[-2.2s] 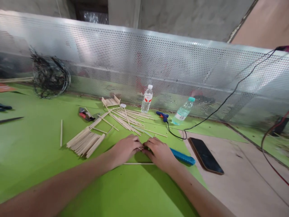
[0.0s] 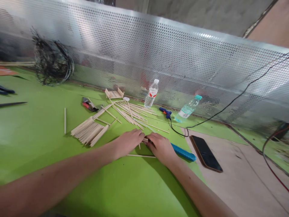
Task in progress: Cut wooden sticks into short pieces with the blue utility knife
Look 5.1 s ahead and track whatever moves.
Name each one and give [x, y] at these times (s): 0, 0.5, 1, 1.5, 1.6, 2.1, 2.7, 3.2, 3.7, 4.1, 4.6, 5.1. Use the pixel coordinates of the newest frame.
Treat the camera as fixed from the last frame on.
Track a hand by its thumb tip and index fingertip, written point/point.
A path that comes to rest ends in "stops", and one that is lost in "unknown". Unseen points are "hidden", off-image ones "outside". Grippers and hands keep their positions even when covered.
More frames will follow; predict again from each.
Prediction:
bunch of short wooden stick pieces: [145, 140] [144, 141] [145, 141] [144, 141] [144, 141] [144, 141] [144, 141] [145, 142] [145, 142] [147, 139] [150, 135] [147, 138]
left hand: [134, 140]/[142, 140] [135, 142]/[142, 142] [134, 142]/[142, 141] [141, 143]/[142, 143] [140, 143]/[142, 143] [140, 142]/[142, 144] [136, 142]/[140, 145] [134, 142]/[143, 141] [144, 144]/[143, 143] [138, 138]/[144, 139] [149, 140]/[147, 135] [152, 142]/[148, 136]
right hand: [148, 141]/[146, 142] [146, 142]/[146, 143] [142, 145]/[146, 144] [145, 142]/[144, 142] [145, 142]/[144, 142] [147, 142]/[146, 143] [149, 143]/[146, 144] [148, 143]/[147, 144] [150, 143]/[148, 144] [155, 143]/[149, 141] [156, 140]/[151, 139] [149, 143]/[146, 146]

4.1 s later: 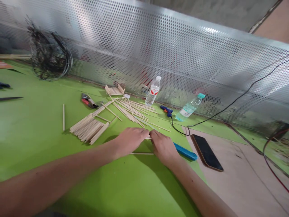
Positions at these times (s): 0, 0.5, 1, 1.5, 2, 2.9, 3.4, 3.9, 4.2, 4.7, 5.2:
bunch of short wooden stick pieces: [149, 137] [151, 134] [149, 137] [150, 136] [151, 135] [151, 134] [151, 136] [152, 136] [153, 137] [152, 141] [152, 145]
left hand: [139, 136]/[145, 138] [151, 139]/[148, 134] [155, 141]/[150, 135] [154, 140]/[149, 140] [152, 130]/[149, 135] [151, 130]/[149, 135] [150, 131]/[149, 137] [151, 130]/[153, 132] [155, 138]/[158, 137] [153, 141]/[160, 144] [158, 148]/[165, 146]
right hand: [156, 141]/[150, 140] [157, 138]/[152, 137] [151, 142]/[148, 145] [147, 141]/[148, 149] [149, 136]/[148, 137] [148, 135]/[148, 133] [148, 136]/[148, 135] [147, 140]/[148, 136] [145, 143]/[146, 139] [146, 148]/[145, 146] [146, 149]/[145, 148]

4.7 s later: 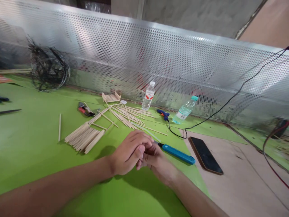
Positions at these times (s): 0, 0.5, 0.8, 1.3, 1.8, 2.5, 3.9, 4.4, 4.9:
bunch of short wooden stick pieces: [146, 147] [146, 151] [149, 142] [149, 142] [149, 142] [146, 142] stops
left hand: [145, 147]/[153, 149] [150, 153]/[158, 151] [147, 143]/[148, 142] [145, 141]/[146, 142] [146, 142]/[146, 143] [145, 137]/[143, 141] [148, 142]/[143, 150] [147, 139]/[142, 149] [145, 136]/[141, 149]
right hand: [139, 154]/[139, 153] [140, 156]/[139, 154] [146, 143]/[145, 141] [146, 142]/[145, 139] [147, 143]/[146, 139] [144, 142]/[143, 140] [146, 138]/[145, 145] [145, 139]/[144, 145] [143, 142]/[141, 142]

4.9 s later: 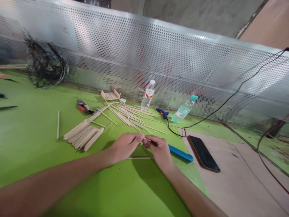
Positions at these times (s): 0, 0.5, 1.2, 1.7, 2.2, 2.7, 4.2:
right hand: [142, 140]/[140, 140] [145, 142]/[137, 139] [141, 143]/[136, 136] [137, 144]/[138, 134] [139, 142]/[138, 136] [140, 142]/[136, 134] [144, 142]/[141, 139]

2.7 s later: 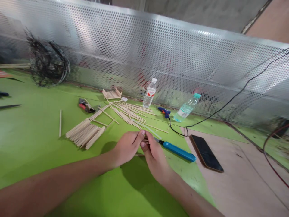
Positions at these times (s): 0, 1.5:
right hand: [141, 141]/[138, 132] [146, 141]/[142, 138]

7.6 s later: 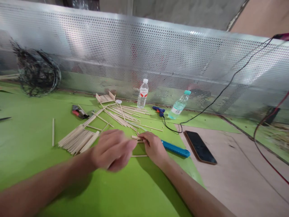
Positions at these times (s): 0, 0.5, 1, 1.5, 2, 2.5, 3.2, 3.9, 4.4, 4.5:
long wooden stick: [139, 156] [139, 156] [139, 156] [139, 156] [134, 154] [137, 153] [134, 152] [139, 154] [144, 156] [145, 156]
single short wooden stick piece: hidden hidden [140, 142] [140, 142] [140, 142] [140, 143] [130, 152] [133, 153] stops
right hand: [146, 141]/[137, 138] [145, 140]/[137, 139] [150, 137]/[143, 134] [157, 140]/[160, 139] [147, 143]/[144, 144] [147, 142]/[144, 145] [136, 153]/[133, 155] [143, 142]/[139, 144] [168, 144]/[169, 141] [167, 147]/[168, 143]

